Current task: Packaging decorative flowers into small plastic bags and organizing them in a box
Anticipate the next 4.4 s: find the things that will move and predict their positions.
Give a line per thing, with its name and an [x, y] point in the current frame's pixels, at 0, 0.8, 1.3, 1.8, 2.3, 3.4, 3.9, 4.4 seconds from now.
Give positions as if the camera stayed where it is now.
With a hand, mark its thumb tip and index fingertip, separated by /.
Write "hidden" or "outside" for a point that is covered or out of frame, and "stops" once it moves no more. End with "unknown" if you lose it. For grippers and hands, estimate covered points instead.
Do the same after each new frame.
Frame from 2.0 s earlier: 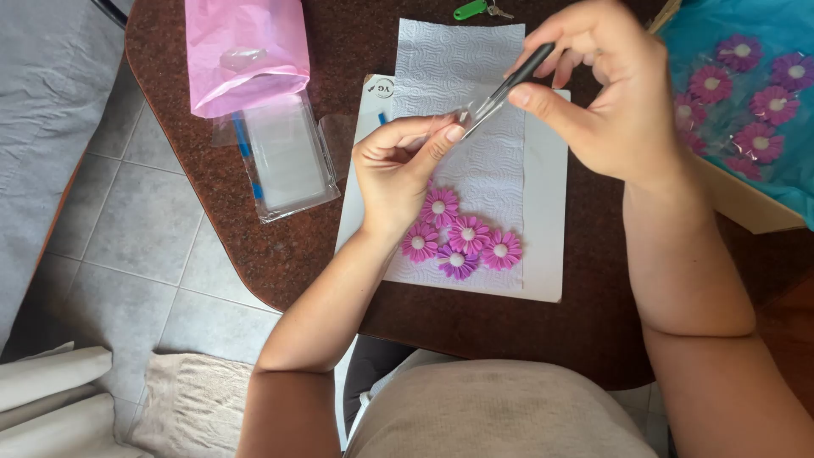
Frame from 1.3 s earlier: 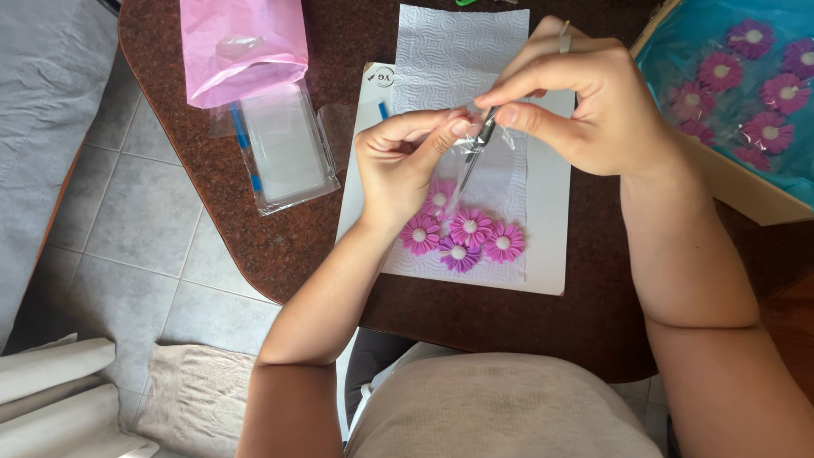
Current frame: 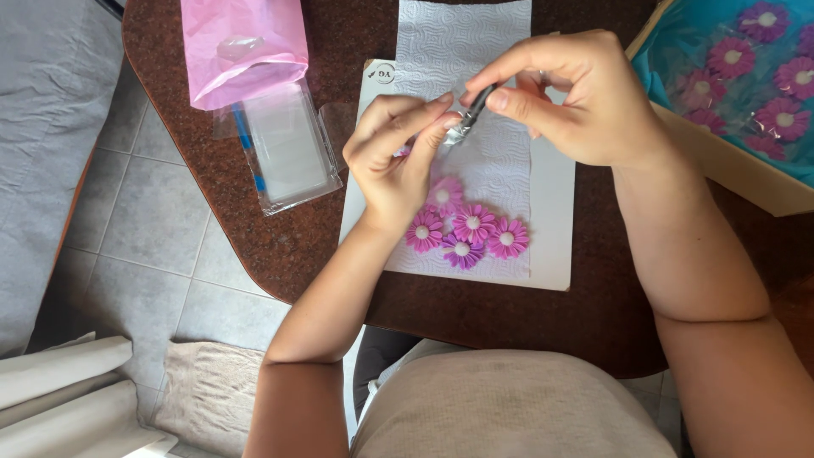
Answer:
pen with black cap: [466, 123] [514, 126] [514, 137] [526, 118] hidden [493, 94] stops
small clear plastic bag: [445, 159] [484, 152] [488, 151] [502, 129] [395, 93] [372, 143] [419, 180] [425, 185]
pink decorative flower: [402, 150] [402, 150] [402, 150] [402, 150] [402, 150] [387, 158] hidden hidden
left hand: [453, 118]/[445, 101] [488, 143]/[487, 109] [497, 163]/[496, 107] [506, 158]/[478, 152] [389, 105]/[368, 111] [354, 144]/[347, 147] [422, 171]/[409, 169] [434, 172]/[416, 168]
right hand: [485, 97]/[471, 87] [516, 84]/[499, 74] [516, 97]/[500, 92] [528, 78]/[516, 73] unknown

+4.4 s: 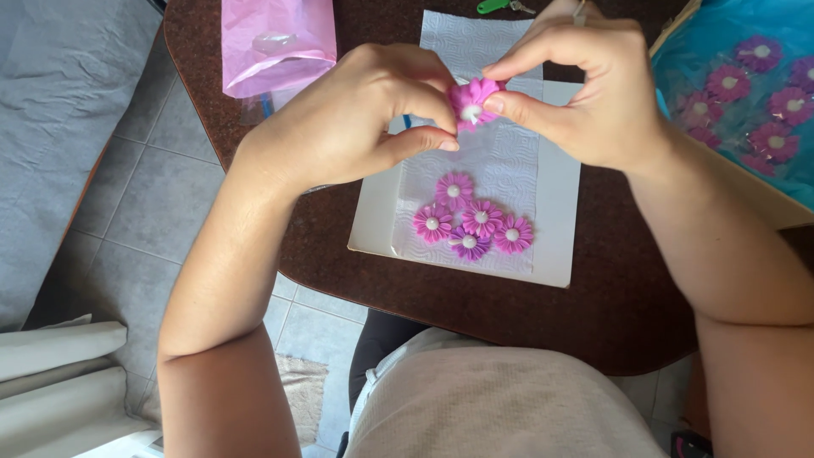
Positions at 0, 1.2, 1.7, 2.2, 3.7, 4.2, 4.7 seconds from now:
small clear plastic bag: [455, 159] [468, 189] [477, 147] [585, 97] [690, 54] [671, 66] [671, 66]
pink decorative flower: [473, 107] [498, 137] [490, 174] [616, 129] [673, 74] [666, 68] [666, 68]
left hand: [465, 147]/[449, 143] [490, 119]/[484, 110] [489, 90]/[464, 101] [562, 123]/[593, 69] [474, 84]/[487, 85] [476, 78]/[482, 64] [285, 88]/[276, 78]
right hand: [476, 99]/[492, 75] [500, 123]/[494, 97] [508, 56]/[489, 77] [580, 42]/[609, 66] [703, 37]/[698, 29] unknown

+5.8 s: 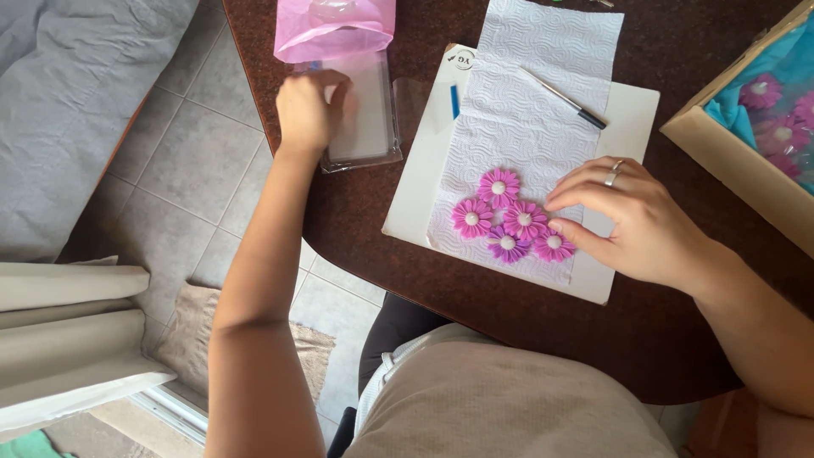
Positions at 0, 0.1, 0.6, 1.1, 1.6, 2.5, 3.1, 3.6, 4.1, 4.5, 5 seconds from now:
small clear plastic bag: hidden hidden hidden hidden [364, 115] [551, 145] [553, 116] [541, 148] [548, 159] [550, 160] [578, 173]
left hand: [342, 83]/[348, 84] [330, 67]/[335, 70] [379, 151]/[370, 119] [383, 148]/[380, 124] [347, 136]/[366, 118] [568, 102]/[573, 94] [568, 124]/[541, 92] [537, 107]/[541, 101] [538, 114]/[537, 112] [541, 127]/[532, 111] [565, 161]/[558, 147]
right hand: [550, 226]/[548, 212] [551, 227]/[550, 212] [551, 228]/[549, 215] [549, 237]/[546, 222] [549, 243]/[544, 226] [596, 111]/[586, 113] [595, 99]/[614, 94] [577, 108]/[615, 65] [561, 124]/[577, 115] [565, 122]/[576, 113] [581, 129]/[592, 125]

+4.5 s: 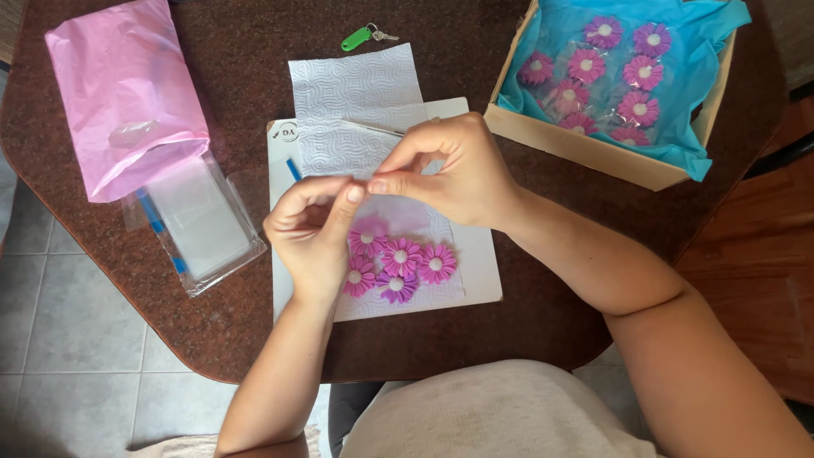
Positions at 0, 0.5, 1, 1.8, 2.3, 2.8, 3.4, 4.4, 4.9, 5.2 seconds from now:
pen with black cap: [379, 129] [379, 129] [379, 129] [379, 129] [379, 129] [379, 129] [379, 129] [464, 66] [424, 111] [420, 126]
small clear plastic bag: [378, 216] [400, 222] [393, 200] [387, 159] [363, 197] [363, 200] [353, 190] [360, 174] [361, 173] [369, 191]
small clear plastic bag: hidden hidden [445, 142] [436, 76] [429, 94] hidden hidden hidden hidden hidden
left hand: [360, 187]/[347, 175] [391, 211]/[379, 201] [364, 203]/[362, 178] [351, 188]/[330, 176] [362, 182]/[349, 167] [357, 185]/[356, 177] [335, 167]/[322, 159] [354, 175]/[340, 169] [365, 181]/[355, 178] [370, 184]/[358, 177]
right hand: [367, 184]/[371, 173] [375, 191]/[381, 185] [464, 102]/[453, 94] [454, 81]/[464, 47] [443, 78]/[440, 64] [408, 160]/[392, 78] [391, 107]/[394, 110] [513, 20]/[502, 27] [437, 96]/[435, 78] [436, 104]/[434, 76]

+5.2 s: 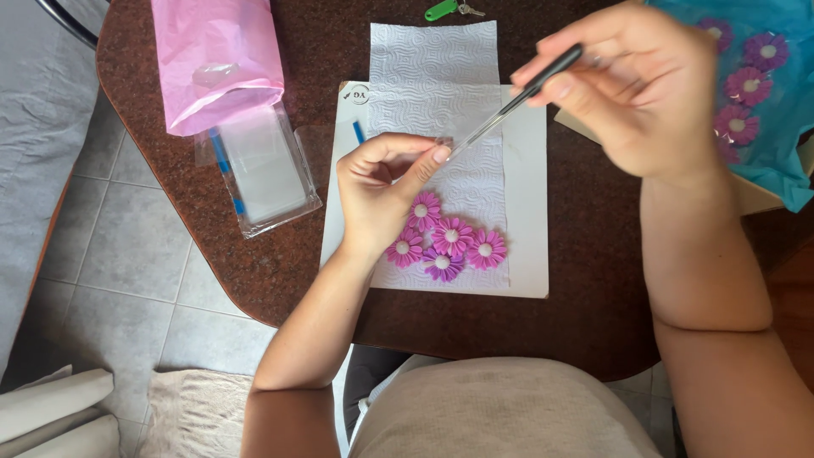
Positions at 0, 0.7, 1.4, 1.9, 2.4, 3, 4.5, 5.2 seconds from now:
pen with black cap: [515, 102] [465, 148] [490, 152] [503, 154] [462, 137] [433, 171] stops
pink decorative flower: [452, 235] [452, 235] [452, 235] [452, 235] [452, 235] [452, 235] [457, 234] [510, 156]
small clear plastic bag: [443, 163] [451, 182] [472, 176] [474, 171] [453, 126] [451, 148] [391, 173] [412, 194]
left hand: [445, 156]/[435, 147] [446, 162]/[442, 150] [453, 166]/[453, 158] [438, 155]/[439, 149] [415, 128]/[411, 124] [427, 147]/[421, 137] [387, 199]/[377, 188] [397, 215]/[397, 215]
right hand: [541, 80]/[544, 50] [477, 138]/[478, 121] [502, 147]/[502, 129] [523, 128]/[520, 117] [495, 145]/[493, 135] [475, 151]/[479, 140] [456, 262]/[465, 217] [520, 156]/[528, 122]

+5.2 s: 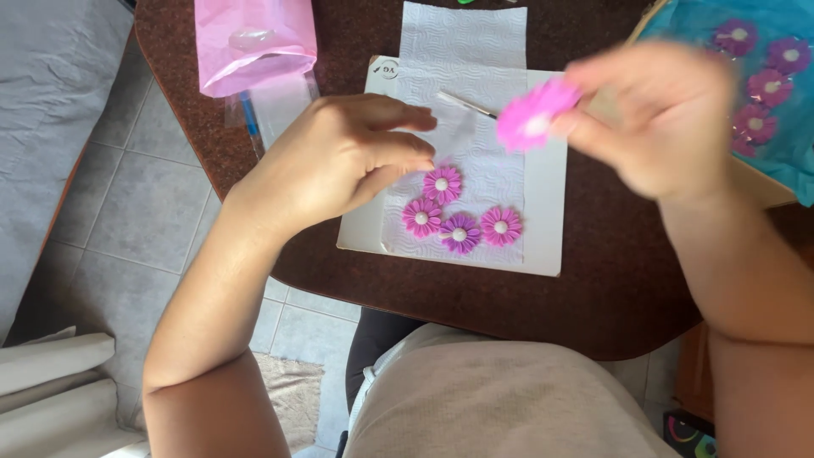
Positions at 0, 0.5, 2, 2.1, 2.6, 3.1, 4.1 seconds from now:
pink decorative flower: [537, 117] [476, 108] [464, 168] [470, 149] [462, 147] [557, 117] [718, 3]
small clear plastic bag: [441, 146] [449, 164] [457, 146] [467, 124] [466, 120] [567, 100] [731, 14]
left hand: [425, 165]/[425, 167] [450, 176]/[453, 171] [509, 100]/[478, 90] [511, 98]/[475, 93] [461, 74]/[436, 85] [487, 85]/[468, 30] [431, 122]/[438, 118]
right hand: [545, 120]/[556, 85] [487, 118]/[516, 74] [557, 108]/[531, 57] [543, 146]/[505, 68] [493, 94]/[458, 91] [584, 43]/[564, 62] outside

